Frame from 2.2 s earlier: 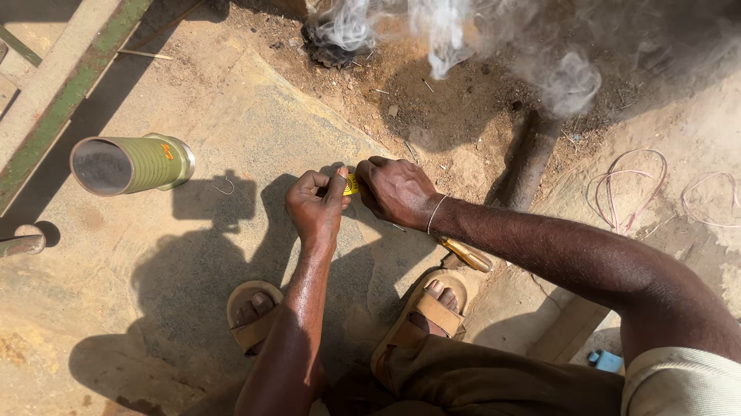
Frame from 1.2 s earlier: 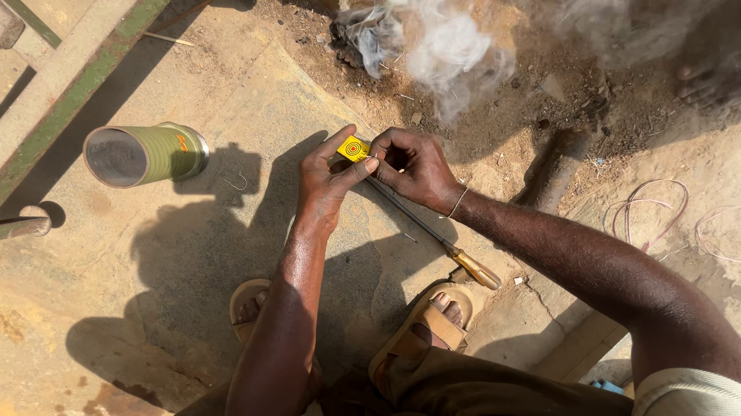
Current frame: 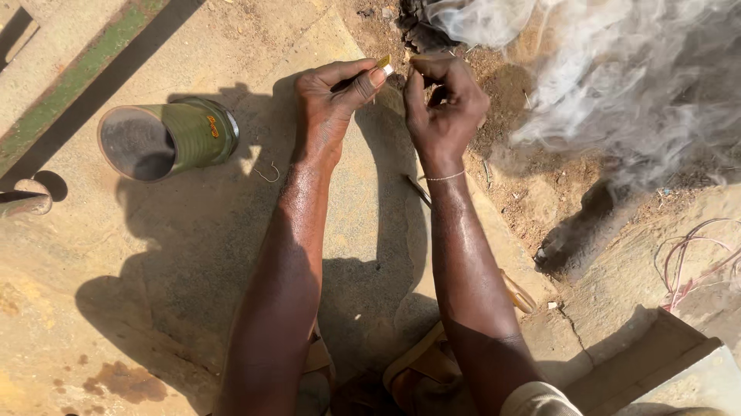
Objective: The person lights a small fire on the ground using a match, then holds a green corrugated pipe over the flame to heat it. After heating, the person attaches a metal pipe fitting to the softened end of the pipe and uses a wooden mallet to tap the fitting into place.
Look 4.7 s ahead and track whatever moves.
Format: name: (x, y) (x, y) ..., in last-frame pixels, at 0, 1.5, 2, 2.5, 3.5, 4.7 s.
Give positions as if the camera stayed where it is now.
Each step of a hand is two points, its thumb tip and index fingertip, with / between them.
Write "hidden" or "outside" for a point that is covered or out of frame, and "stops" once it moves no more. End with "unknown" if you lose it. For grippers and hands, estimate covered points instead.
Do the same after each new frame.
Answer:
yellow matchbox: (383, 66) (312, 77) (295, 84) stops
matchstick: (408, 58) (439, 49) hidden hidden hidden hidden
long screwdriver with amber handle: (426, 200) (426, 200) (459, 229) (365, 252) stops
charred crumpled kindling: (425, 25) (425, 25) (425, 25) (425, 25) (452, 16) (478, 3)
left hand: (377, 81)/(372, 65) (327, 89)/(308, 82) (407, 113)/(400, 112) (411, 111)/(399, 108) (423, 119)/(407, 99) (416, 123)/(401, 102)
right hand: (425, 67)/(420, 71) (444, 60)/(439, 62) (477, 260)/(468, 238) (437, 226)/(429, 214) outside (505, 16)/(505, 11)

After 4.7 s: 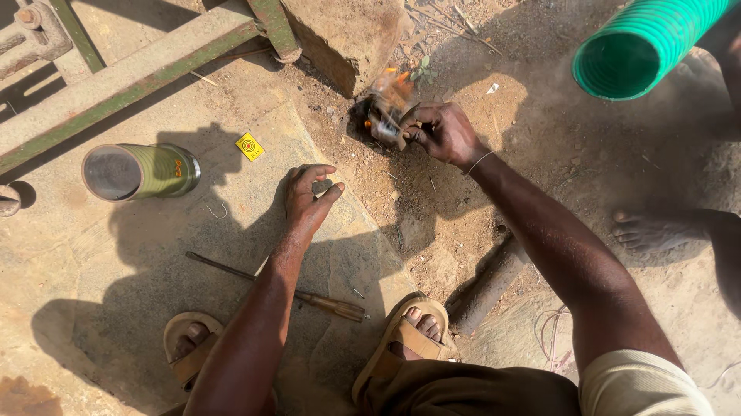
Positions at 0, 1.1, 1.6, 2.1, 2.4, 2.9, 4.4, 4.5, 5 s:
long green corrugated pipe: (648, 40) (648, 40) (539, 109) (486, 139) (480, 117) (480, 125) hidden hidden outside
left hand: (341, 189)/(332, 172) (386, 198)/(380, 215) (522, 231)/(491, 179) (471, 164)/(424, 138) (527, 225)/(478, 166) (517, 249)/(473, 195) outside outside outside
right hand: (402, 127)/(403, 124) (671, 83)/(724, 52) (544, 119)/(551, 57) (482, 171)/(480, 105) (508, 85)/(517, 39) (490, 109)/(490, 76) outside outside outside

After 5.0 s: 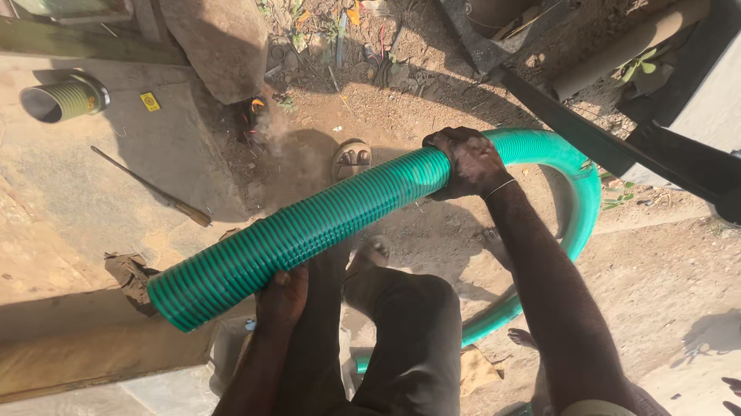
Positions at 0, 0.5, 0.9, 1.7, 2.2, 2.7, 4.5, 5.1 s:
long green corrugated pipe: (405, 179) (396, 213) (450, 248) (444, 285) (358, 292) (439, 264) (382, 217) (377, 213)
left hand: (287, 272)/(275, 249) (254, 291)/(264, 254) (295, 367)/(298, 324) (275, 263)/(302, 232) (217, 261)/(248, 239) (280, 278)/(304, 256) (238, 302)/(256, 263) (230, 277)/(246, 256)
right hand: (429, 199)/(426, 148) (427, 231)/(412, 183) (469, 267)/(451, 219) (481, 327)/(475, 267) (379, 323)/(379, 275) (459, 295)/(454, 243) (403, 233)/(395, 184) (399, 229)/(391, 184)

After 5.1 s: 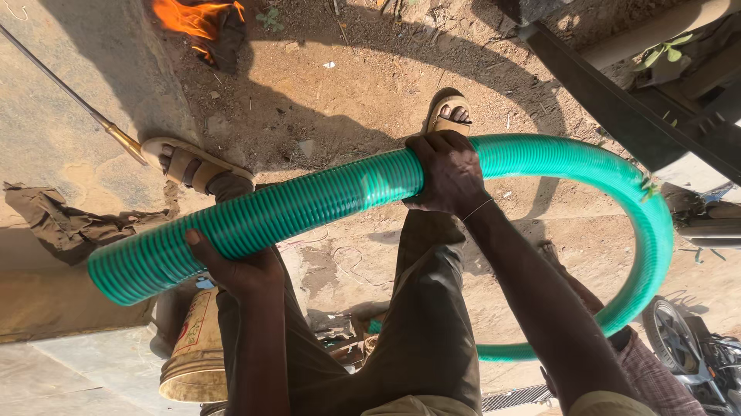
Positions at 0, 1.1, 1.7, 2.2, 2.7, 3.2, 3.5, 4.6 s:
long green corrugated pipe: (388, 177) (328, 157) (320, 109) (321, 119) (329, 96) (325, 99) (319, 96) (316, 103)
left hand: (192, 238)/(212, 211) (256, 118)/(167, 155) (303, 109)/(256, 88) (283, 96)/(252, 95) (296, 57)/(267, 69) (302, 82)/(287, 71) (294, 75)/(279, 68) (288, 76)/(271, 77)
right hand: (408, 198)/(408, 142) (368, 195)/(368, 150) (355, 145)/(345, 117) (324, 142)/(334, 94) (346, 130)/(348, 83) (342, 129)/(336, 92) (338, 126)/(332, 89) (334, 132)/(323, 99)

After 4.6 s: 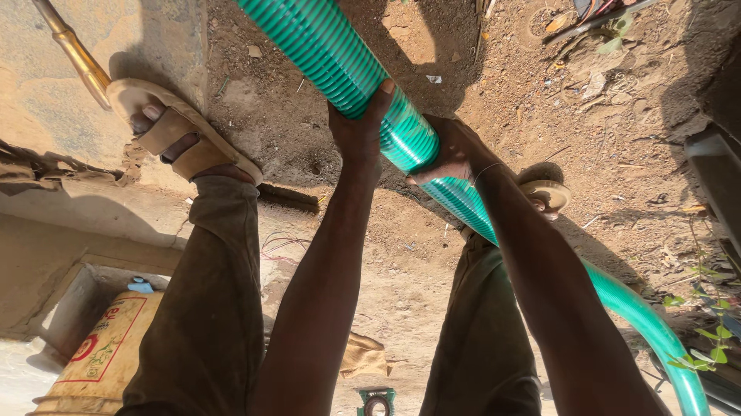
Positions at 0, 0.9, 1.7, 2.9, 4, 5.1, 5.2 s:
long green corrugated pipe: (405, 136) (402, 149) (437, 125) (505, 103) (480, 93) (438, 125) (418, 127)
left hand: (389, 87)/(356, 71) (376, 114)/(324, 103) (407, 95)/(388, 58) (445, 71)/(442, 42) (437, 40)/(409, 23) (410, 58)/(336, 40) (397, 69)/(335, 53)
right hand: (413, 187)/(410, 130) (395, 175)/(431, 126) (426, 161)/(465, 116) (493, 148)/(523, 99) (490, 133)/(500, 101) (458, 176)/(434, 140) (436, 179)/(440, 121)

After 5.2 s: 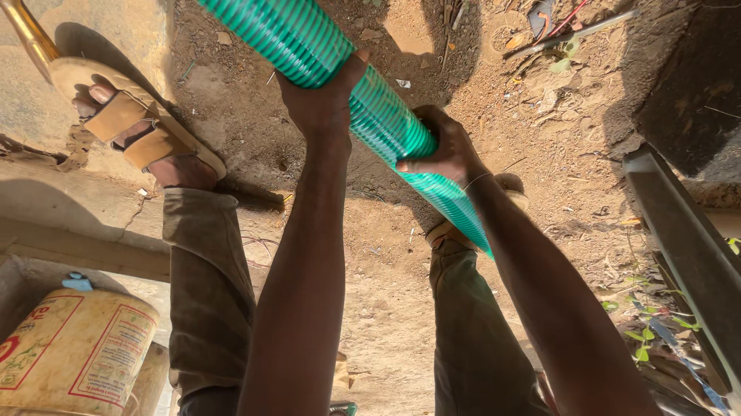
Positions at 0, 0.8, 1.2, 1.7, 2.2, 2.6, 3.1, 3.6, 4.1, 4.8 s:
long green corrugated pipe: (388, 121) (391, 127) (377, 135) (377, 122) (378, 124) (372, 121) (357, 123) (371, 109) (357, 119) (393, 92)
left hand: (368, 58)/(309, 40) (375, 69)/(349, 42) (358, 74)/(323, 50) (375, 88)/(351, 48) (372, 86)/(345, 71) (363, 74)/(339, 60) (343, 82)/(327, 70) (363, 61)/(310, 50) (333, 99)/(310, 67) (377, 54)/(349, 45)
right hand: (403, 175)/(410, 120) (406, 181)/(400, 132) (376, 180)/(400, 90) (376, 154)/(398, 97) (378, 178)/(377, 118) (374, 168)/(371, 114) (354, 162)/(372, 113) (348, 134)/(395, 98) (357, 164)/(356, 109) (376, 126)/(407, 71)

